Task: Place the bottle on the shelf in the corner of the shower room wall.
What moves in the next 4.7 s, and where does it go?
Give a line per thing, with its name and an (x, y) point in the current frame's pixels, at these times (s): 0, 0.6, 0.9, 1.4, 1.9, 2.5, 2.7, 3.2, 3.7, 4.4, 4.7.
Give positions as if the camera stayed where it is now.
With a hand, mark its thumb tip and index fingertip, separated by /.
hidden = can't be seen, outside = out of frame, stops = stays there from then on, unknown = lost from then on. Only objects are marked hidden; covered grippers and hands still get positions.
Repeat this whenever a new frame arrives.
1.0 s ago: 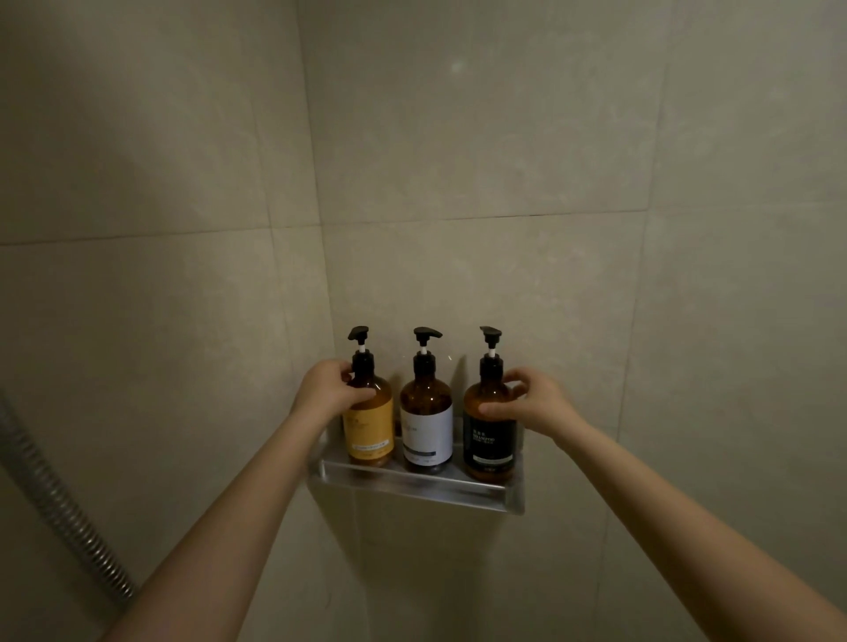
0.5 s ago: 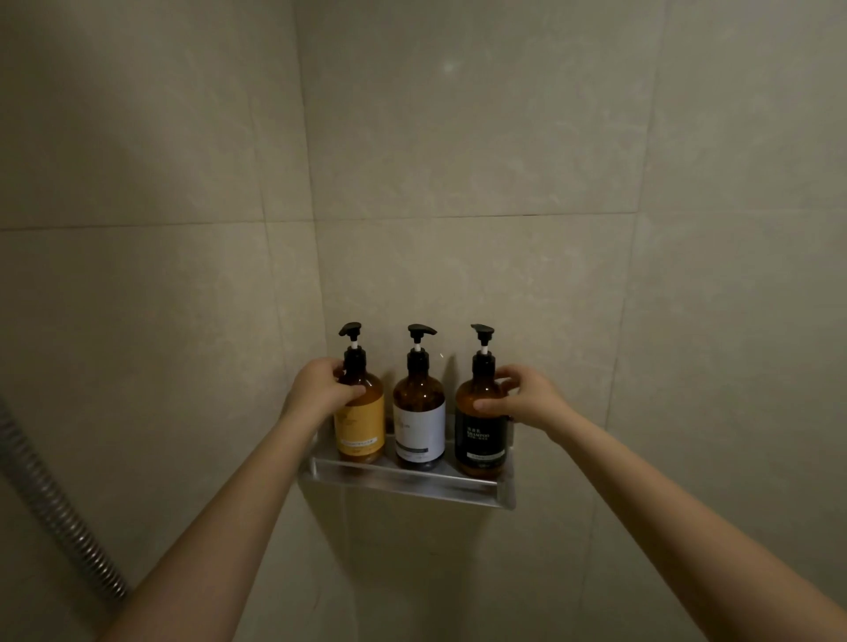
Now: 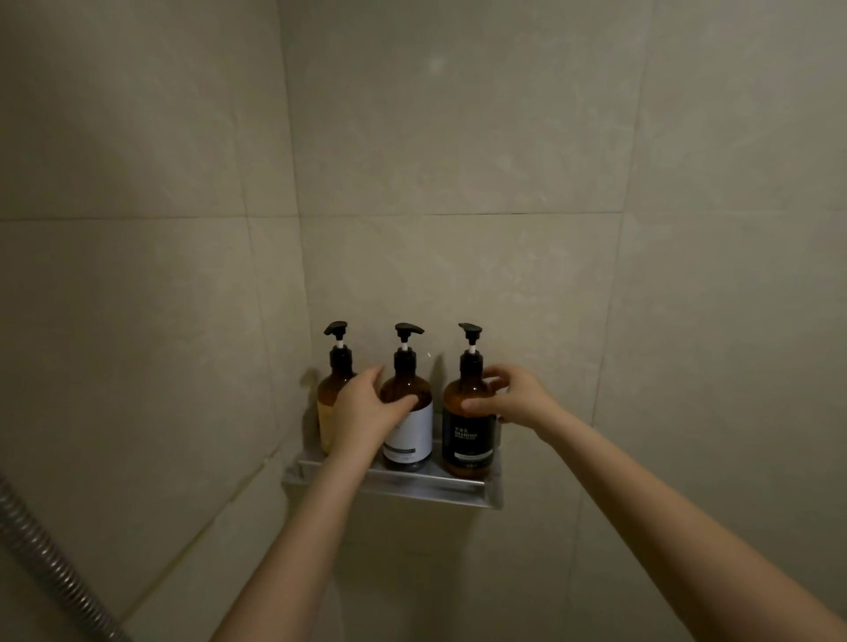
left hand: (414, 394)/(381, 363) (385, 370)/(371, 371) (340, 375)/(314, 363) (350, 387)/(330, 368) (343, 381)/(320, 368) (471, 398)/(449, 369) (470, 399)/(453, 375) (468, 402)/(449, 372) (468, 404)/(454, 373) (463, 406)/(451, 373) (396, 372)/(393, 375)
right hand: (461, 403)/(478, 372) (460, 402)/(477, 372) (460, 402)/(478, 372) (460, 401)/(476, 371) (459, 398)/(477, 371) (454, 326)/(470, 330) (465, 328)/(458, 327) (457, 313)/(471, 321) (475, 325)/(463, 329) (468, 324)/(463, 327) (453, 290)/(461, 295)

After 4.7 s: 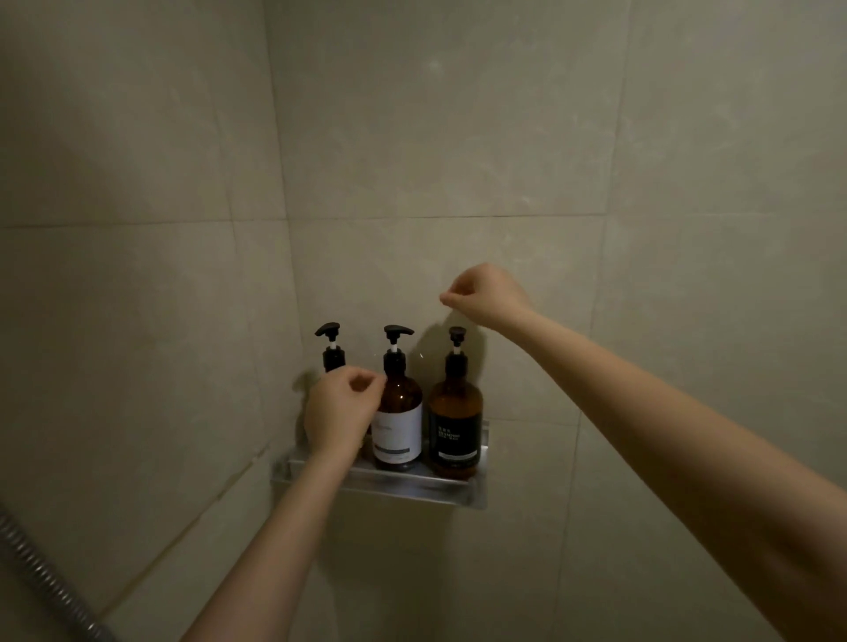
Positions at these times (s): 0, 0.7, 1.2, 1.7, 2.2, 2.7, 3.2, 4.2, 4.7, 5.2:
left hand: (382, 373)/(380, 376) (393, 391)/(380, 386) (398, 387)/(377, 369) (400, 388)/(378, 372) (312, 371)/(310, 371) (340, 387)/(327, 372) (344, 403)/(318, 368) (346, 411)/(321, 378) (332, 389)/(323, 379) (329, 388)/(323, 378)
right hand: (439, 292)/(448, 297) (376, 325)/(396, 317) (384, 327)/(395, 327) (381, 326)/(397, 340) (338, 300)/(348, 302) (316, 322)/(338, 324) (479, 284)/(474, 277) (442, 441)/(467, 409) (449, 442)/(470, 406) (450, 442)/(470, 406)

